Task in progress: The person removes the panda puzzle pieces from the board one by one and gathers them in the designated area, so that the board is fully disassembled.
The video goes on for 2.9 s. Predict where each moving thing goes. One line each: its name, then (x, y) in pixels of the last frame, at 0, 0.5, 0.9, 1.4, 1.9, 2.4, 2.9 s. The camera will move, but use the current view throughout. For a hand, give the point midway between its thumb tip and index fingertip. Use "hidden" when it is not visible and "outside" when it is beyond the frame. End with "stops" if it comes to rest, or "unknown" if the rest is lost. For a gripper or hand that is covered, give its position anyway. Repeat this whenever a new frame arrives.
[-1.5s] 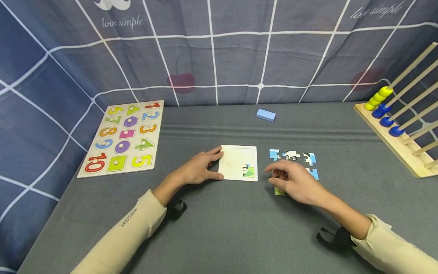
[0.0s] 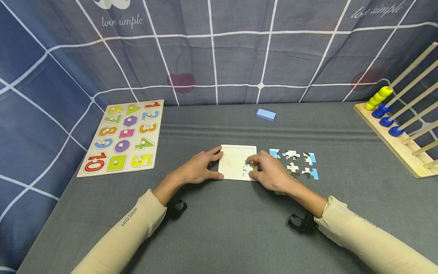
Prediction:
green panda puzzle corner piece: (248, 170) (248, 171) (248, 171) (254, 171) (283, 180) (312, 189) (316, 192)
right hand: (247, 169) (248, 169) (247, 168) (253, 169) (280, 177) (309, 184) (315, 188)

